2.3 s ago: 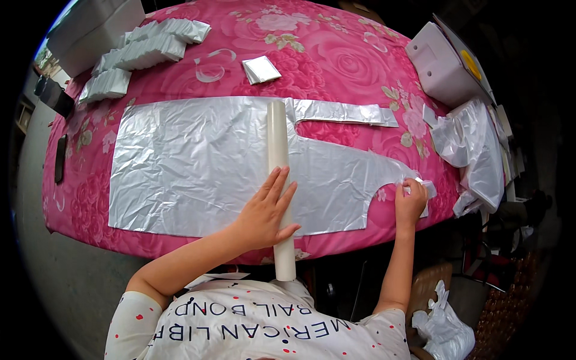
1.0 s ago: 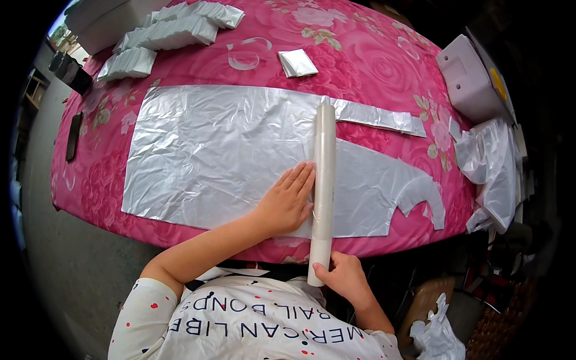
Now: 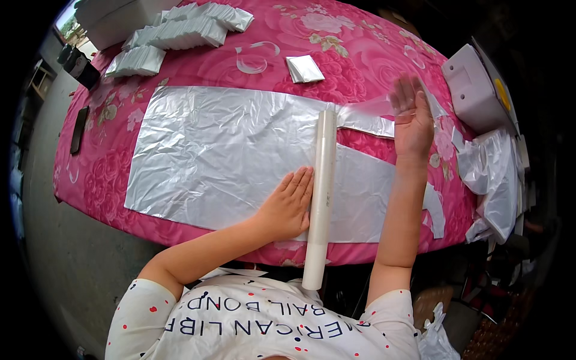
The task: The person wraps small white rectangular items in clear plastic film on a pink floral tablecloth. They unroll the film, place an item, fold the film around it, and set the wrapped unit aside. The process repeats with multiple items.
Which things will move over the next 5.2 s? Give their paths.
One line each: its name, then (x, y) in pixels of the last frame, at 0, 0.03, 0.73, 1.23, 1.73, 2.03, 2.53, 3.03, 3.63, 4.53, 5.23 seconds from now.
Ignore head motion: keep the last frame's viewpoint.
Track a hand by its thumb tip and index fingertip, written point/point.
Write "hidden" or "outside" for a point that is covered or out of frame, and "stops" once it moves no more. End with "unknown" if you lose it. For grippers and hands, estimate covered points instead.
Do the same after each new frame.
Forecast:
white plastic pipe: (321, 196) (321, 196) (324, 197) (308, 190) (305, 192) (313, 191) (325, 197) (327, 200) (240, 189) (157, 177) (200, 150)
thin white plastic apron: (261, 164) (260, 164) (251, 163) (248, 162) (230, 155) (236, 160) (242, 160) (242, 161) (221, 170) (146, 141) (182, 125)
left hand: (306, 210)/(312, 177) (306, 210)/(311, 177) (309, 178)/(310, 150) (266, 100)/(279, 105) (265, 161)/(263, 137) (297, 187)/(300, 156) (306, 201)/(309, 168) (313, 216)/(313, 176) (172, 175)/(170, 146) (151, 257)/(165, 231) (205, 243)/(213, 228)
right hand: (418, 96)/(408, 80) (399, 84)/(387, 67) (302, 184)/(304, 155) (303, 196)/(300, 167) (283, 202)/(294, 159) (290, 250)/(331, 211) (307, 252)/(343, 213) (315, 244)/(342, 202) (199, 259)/(179, 223) (130, 151)/(150, 134) (167, 166)/(171, 151)

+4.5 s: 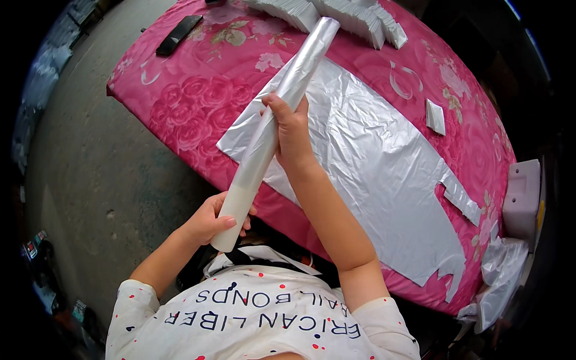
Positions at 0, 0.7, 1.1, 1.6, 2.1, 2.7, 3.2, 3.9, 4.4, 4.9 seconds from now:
white plastic pipe: (267, 133) (348, 141) (351, 149) (364, 164) (331, 194) (300, 214) (281, 230) (368, 200) (368, 197) (435, 185)
thin white plastic apron: (286, 94) (377, 120) (379, 123) (394, 145) (358, 184) (332, 200) (388, 192) (375, 175) (380, 179) (375, 188)
left hand: (236, 220)/(252, 195) (326, 235)/(326, 220) (329, 237)/(333, 226) (346, 237)/(342, 221) (296, 229)/(292, 230) (267, 254)/(266, 240) (246, 261)/(250, 248) (347, 225)/(370, 208) (329, 266)/(352, 226) (323, 272)/(357, 237)
right hand: (271, 95)/(284, 87) (364, 154)/(333, 128) (352, 164)/(335, 146) (366, 172)/(350, 156) (398, 152)/(385, 147) (381, 173)/(378, 179) (443, 170)/(441, 174) (419, 151)/(416, 153) (417, 159)/(423, 147) (433, 207)/(443, 190)

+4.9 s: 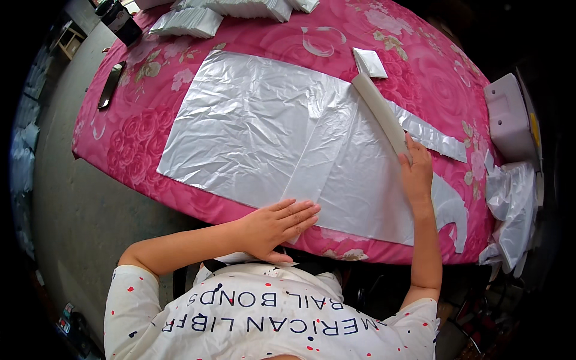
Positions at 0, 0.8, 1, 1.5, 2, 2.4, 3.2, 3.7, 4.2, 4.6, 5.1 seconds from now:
white plastic pipe: (394, 133) (338, 95) (335, 99) stops
thin white plastic apron: (318, 160) (311, 168) (307, 176) (305, 196) (316, 146) (321, 145) (311, 189) (317, 158) (320, 159) (316, 157) (324, 121)
left hand: (292, 260)/(315, 216) (288, 252)/(315, 230) (282, 248)/(304, 235) (284, 218)/(305, 183) (306, 198)/(317, 163) (305, 197)/(313, 162) (285, 203)/(309, 184) (304, 163)/(293, 132) (328, 197)/(323, 145) (309, 197)/(299, 146) (227, 240)/(236, 237)
right hand: (400, 158)/(404, 136) (347, 105)/(342, 86) (337, 165)/(318, 147) (323, 201)/(315, 187) (324, 161)/(326, 174) (325, 170)/(334, 152) (325, 194)/(316, 186) (329, 165)/(329, 175) (327, 166)/(330, 174) (322, 177)/(328, 148) (219, 240)/(208, 212)

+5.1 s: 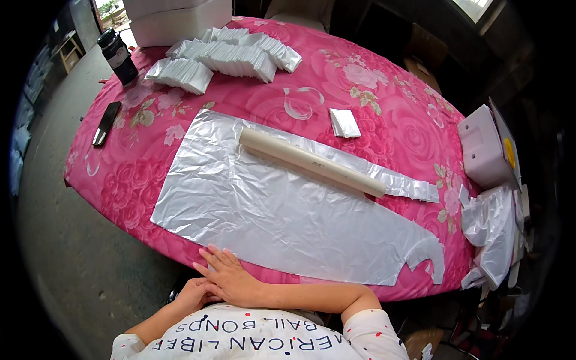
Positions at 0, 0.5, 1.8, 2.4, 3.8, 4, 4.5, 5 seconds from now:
white plastic pipe: (312, 161) (312, 161) (333, 225) (335, 227) (341, 234) (342, 234) (346, 240) (337, 238)
thin white plastic apron: (302, 182) (308, 152) (350, 122) stops
thin white plastic apron: (275, 198) (275, 198) (275, 198) (275, 198) (275, 198) (297, 199) (297, 201) (267, 195)
left hand: (215, 284)/(223, 282) (227, 278)/(228, 260) (332, 267)/(343, 232) (334, 269)/(345, 235) (338, 275)/(348, 245) (340, 276)/(350, 245) (350, 266)/(355, 240) (193, 193)/(196, 183)
right hand: (208, 284)/(198, 260) (324, 154)/(323, 155) (374, 247)/(383, 226) (371, 203)/(385, 188) (392, 250)/(405, 234) (430, 259)/(437, 251) (358, 264)/(366, 260) (320, 301)/(337, 297)

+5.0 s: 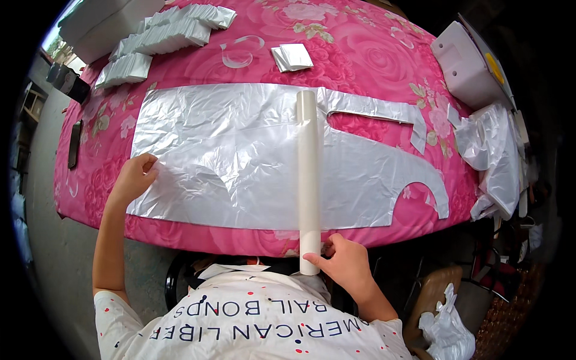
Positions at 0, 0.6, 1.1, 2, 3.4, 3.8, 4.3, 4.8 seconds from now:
white plastic pipe: (310, 180) (322, 183) (322, 180) (322, 180) (170, 177) (139, 169) (162, 158) (193, 162)
thin white plastic apron: (248, 157) (252, 154) (257, 152) (249, 148) (177, 146) (152, 133) (180, 118) (203, 129)
left hand: (156, 174)/(157, 162) (306, 195)/(309, 162) (306, 195)/(307, 161) (313, 196)/(313, 162) (131, 217)/(139, 205) (161, 238)/(138, 219) (188, 235)/(189, 218) (198, 217)/(204, 208)
right hand: (308, 256)/(328, 247) (316, 255)/(327, 254) (344, 93)/(333, 99) (189, 160)/(184, 135) (181, 200)/(169, 174) (130, 172)/(125, 139) (141, 151)/(157, 132) (172, 181)/(184, 165)

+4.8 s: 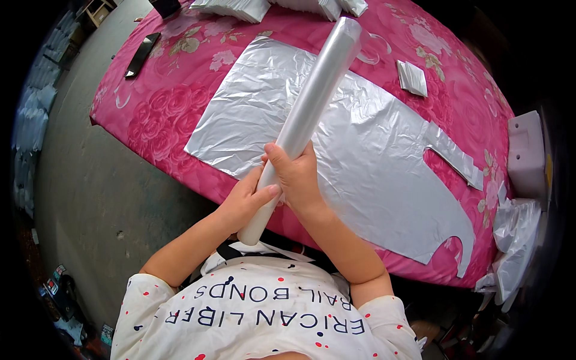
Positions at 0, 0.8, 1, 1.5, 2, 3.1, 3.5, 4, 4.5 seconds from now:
white plastic pipe: (297, 133) (279, 198) (279, 201) (262, 226) (325, 193) (414, 139) (347, 196) (368, 102) (366, 106)
thin white plastic apron: (311, 103) (303, 177) (303, 179) (381, 172) (355, 158) (350, 160) (341, 161) (339, 169) (336, 176)
left hand: (278, 191)/(281, 182) (246, 237)/(248, 239) (245, 239)/(248, 243) (217, 260)/(223, 256) (283, 200)/(287, 179) (321, 258)/(345, 213) (304, 249)/(341, 224) (302, 249)/(332, 235) (303, 232)/(327, 215)
right hand: (268, 143)/(281, 131) (351, 132)/(349, 140) (348, 144)/(350, 150) (431, 138)/(431, 143) (399, 119)/(400, 125) (420, 165)/(427, 147) (375, 211)/(373, 191) (384, 121)/(379, 102) (341, 212)/(333, 192)

